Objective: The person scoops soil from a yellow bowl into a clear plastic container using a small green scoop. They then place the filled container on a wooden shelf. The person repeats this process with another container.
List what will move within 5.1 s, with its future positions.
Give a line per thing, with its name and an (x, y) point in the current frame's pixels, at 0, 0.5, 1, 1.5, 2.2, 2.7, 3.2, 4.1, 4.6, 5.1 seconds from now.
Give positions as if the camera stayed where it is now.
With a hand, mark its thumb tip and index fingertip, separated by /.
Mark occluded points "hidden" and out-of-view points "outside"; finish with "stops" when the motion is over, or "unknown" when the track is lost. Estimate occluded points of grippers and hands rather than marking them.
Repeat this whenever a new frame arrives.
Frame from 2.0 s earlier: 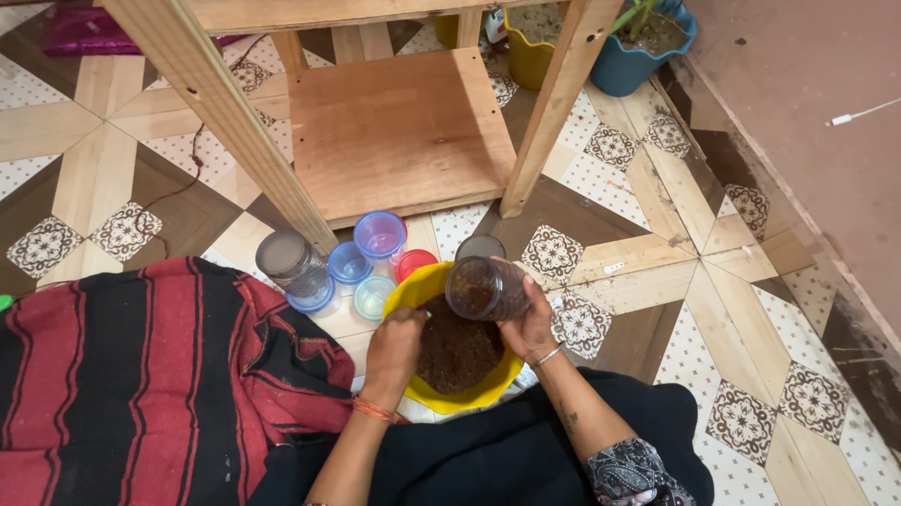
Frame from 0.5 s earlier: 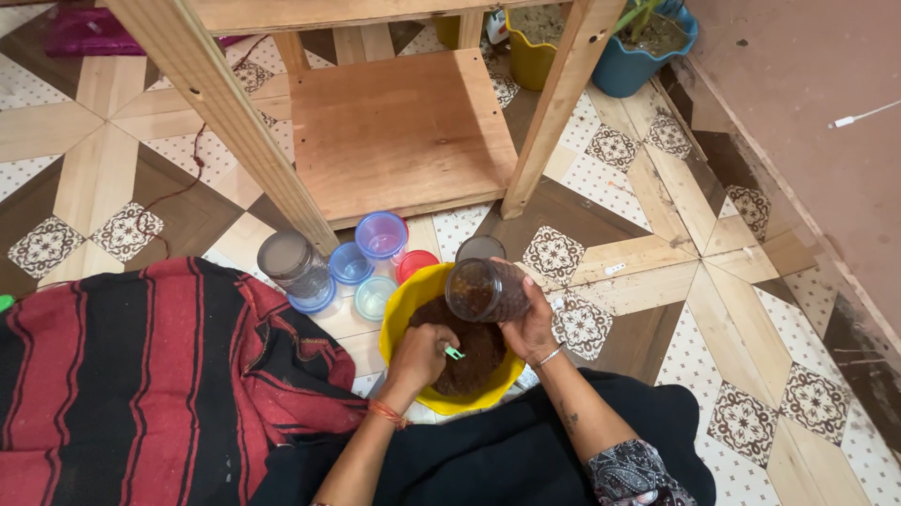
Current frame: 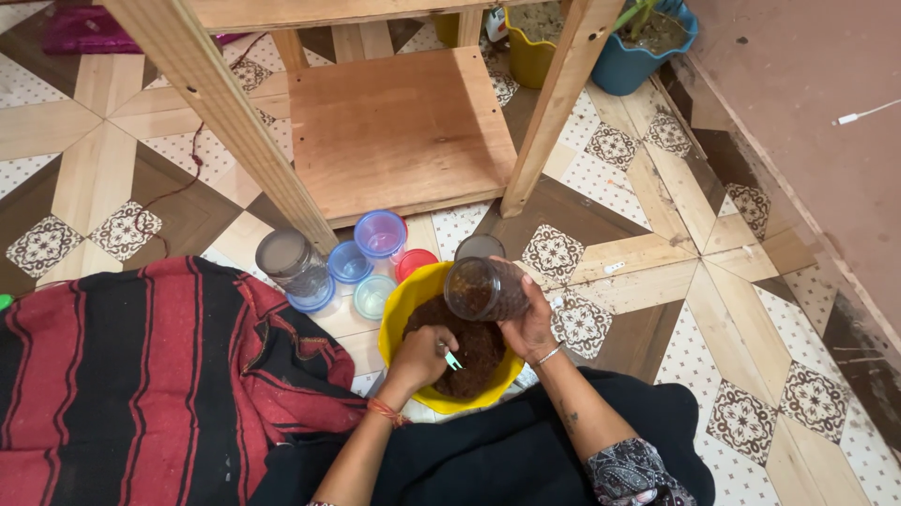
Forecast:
clear brown-tinted plastic container with flip lid: (484, 288) (484, 288) (468, 298) (483, 287) (482, 288) (482, 287) (482, 288) (471, 299) (473, 299) (510, 287)
small green scoop: (449, 358) (422, 329) (414, 300) (404, 281) (438, 327) (455, 344) (458, 348) (403, 309) (455, 301) (415, 287)
left hand: (437, 355)/(452, 349) (413, 326)/(422, 320) (401, 298)/(407, 288) (390, 294)/(393, 277) (422, 326)/(438, 316) (443, 341)/(456, 331) (446, 348)/(461, 342) (392, 304)/(403, 301) (428, 330)/(450, 313) (393, 297)/(400, 285)
right hand: (526, 274)/(494, 260) (526, 275)/(495, 260) (505, 284)/(482, 267) (526, 275)/(492, 262) (524, 273)/(491, 261) (523, 274)/(492, 260) (524, 274)/(492, 261) (509, 283)/(481, 270) (509, 280)/(477, 269) (541, 267)/(487, 265)

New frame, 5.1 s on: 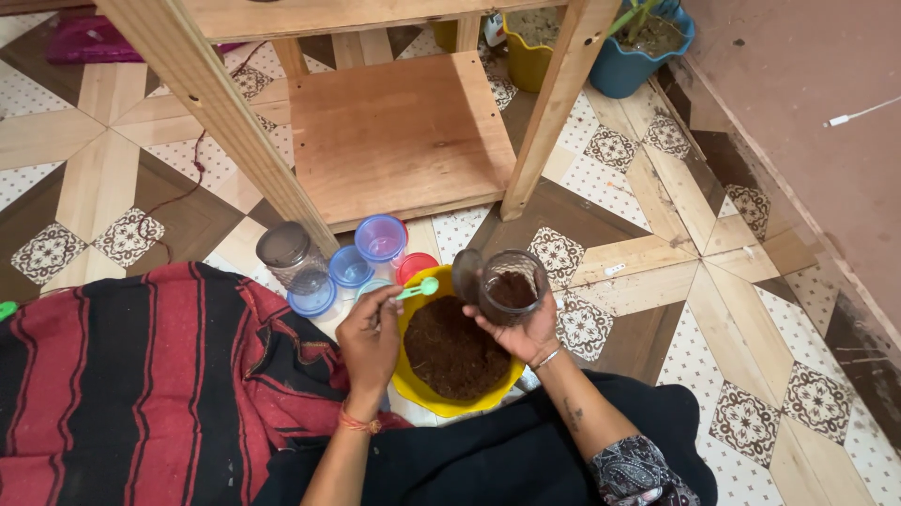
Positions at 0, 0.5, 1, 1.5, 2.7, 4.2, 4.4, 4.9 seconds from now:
clear brown-tinted plastic container with flip lid: (510, 288) (500, 284) (497, 285) (496, 284) (495, 285) (493, 287) (490, 288) (468, 305)
small green scoop: (414, 290) (427, 335) (446, 350) (444, 350) (459, 348) (445, 336) (428, 328) (409, 307)
left hand: (392, 300)/(399, 287) (412, 339)/(427, 329) (432, 350)/(446, 337) (433, 345)/(441, 335) (445, 345)/(462, 336) (439, 330)/(451, 328) (421, 320)/(433, 317) (397, 303)/(407, 296)
right hand: (540, 267)/(486, 266) (539, 268)/(485, 267) (538, 268)/(484, 266) (536, 269)/(484, 266) (537, 269)/(484, 266) (536, 271)/(485, 267) (533, 272)/(487, 268) (500, 283)/(468, 279)

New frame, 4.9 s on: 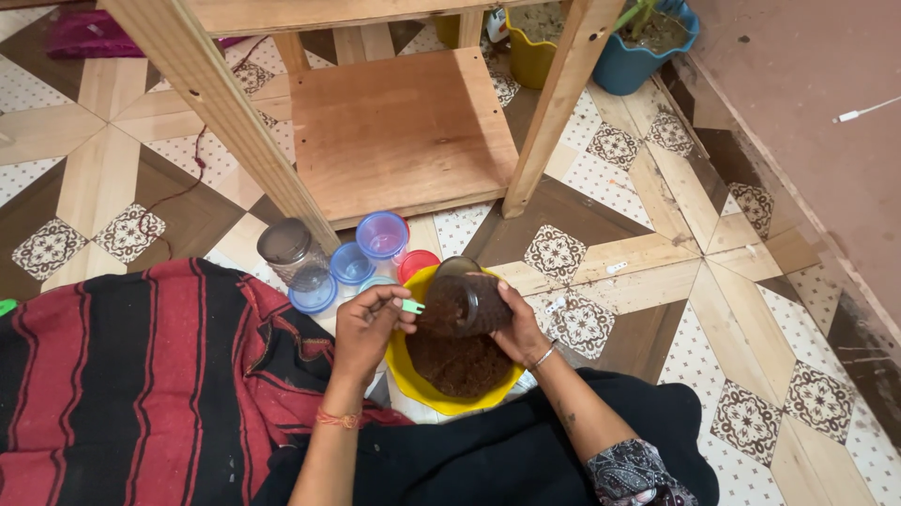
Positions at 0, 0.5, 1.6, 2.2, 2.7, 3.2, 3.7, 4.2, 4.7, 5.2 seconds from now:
small green scoop: (410, 305) (453, 298) (416, 303) (451, 336) (475, 335) (464, 339) (454, 342) (443, 346) (459, 354) (453, 353)
left hand: (398, 301)/(408, 294) (425, 322)/(445, 309) (397, 311)/(411, 296) (434, 341)/(450, 334) (450, 345)/(471, 334) (428, 341)/(447, 328) (420, 345)/(425, 336) (435, 342)/(443, 334) (452, 355)/(463, 344) (442, 351)/(456, 347)

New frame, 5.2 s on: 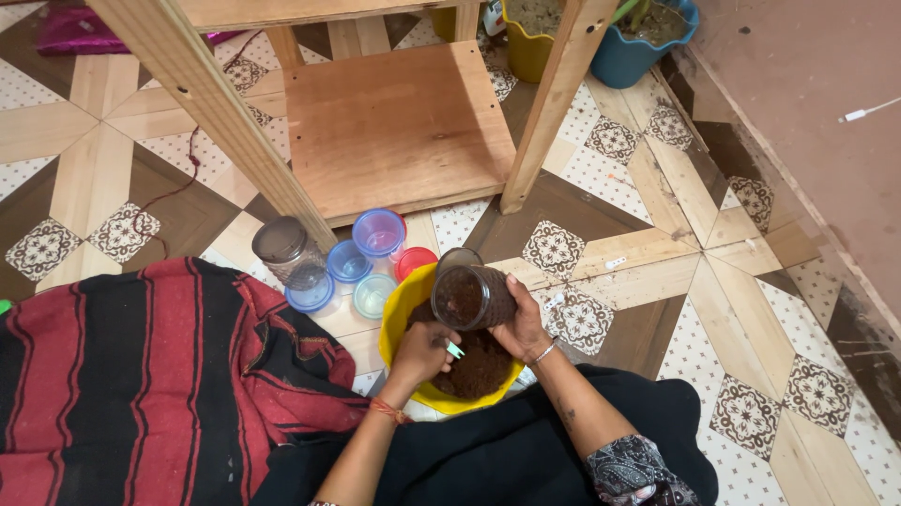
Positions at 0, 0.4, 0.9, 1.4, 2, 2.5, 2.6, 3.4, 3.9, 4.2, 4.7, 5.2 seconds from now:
small green scoop: (452, 349) (435, 332) (402, 316) (437, 299) (453, 305) (409, 297) (420, 301) hidden hidden (444, 343) (449, 339) (450, 338)
left hand: (440, 347)/(455, 343) (422, 335)/(439, 325) (394, 310)/(407, 307) (408, 313)/(424, 297) (424, 331)/(447, 312) (393, 302)/(399, 289) (407, 313)/(417, 298) (417, 336)/(428, 325) (417, 338)/(422, 329) (435, 338)/(442, 333) (441, 338)/(452, 328) (435, 338)/(455, 328)
right hand: (510, 275)/(475, 271) (508, 274)/(477, 273) (504, 273)/(475, 274) (489, 281)/(460, 279) (493, 280)/(459, 278) (511, 273)/(479, 273) stops

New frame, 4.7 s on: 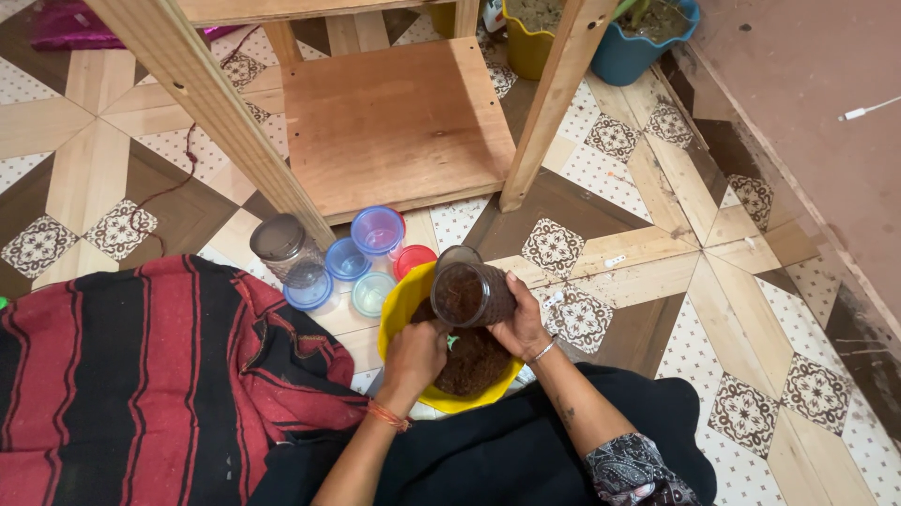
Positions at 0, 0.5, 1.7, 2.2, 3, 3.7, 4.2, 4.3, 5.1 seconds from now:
small green scoop: (449, 340) (450, 339) (464, 336) (462, 339) (460, 344) (434, 332) (409, 319) (404, 309) (432, 289)
left hand: (440, 338)/(452, 328) (435, 338)/(455, 329) (442, 349)/(463, 334) (420, 337)/(432, 328) (454, 339)/(464, 335) (433, 324)/(442, 323) (403, 311)/(414, 307) (398, 304)/(407, 298) (404, 310)/(417, 300)

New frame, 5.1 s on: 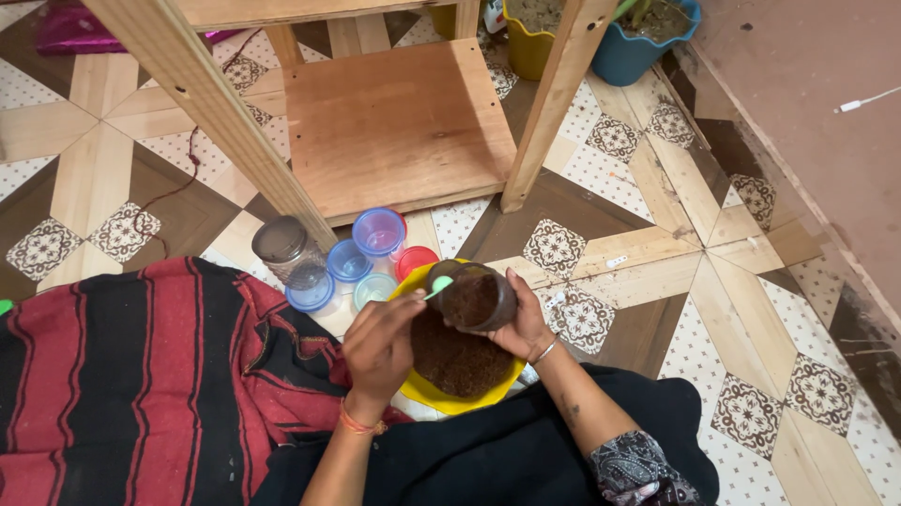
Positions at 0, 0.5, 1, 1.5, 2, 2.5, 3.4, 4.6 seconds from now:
clear brown-tinted plastic container with flip lid: (479, 299) (500, 279) (494, 279) (486, 279) (477, 285) stops
small green scoop: (434, 290) (397, 278) (415, 309) (433, 318) (449, 326) (443, 340) (455, 343) (434, 328)
left hand: (405, 310)/(418, 300) (378, 289)/(383, 276) (401, 305)/(409, 292) (423, 334)/(442, 317) (438, 329)/(445, 320) (428, 337)/(446, 331) (444, 334)/(451, 329) (426, 320)/(434, 316)

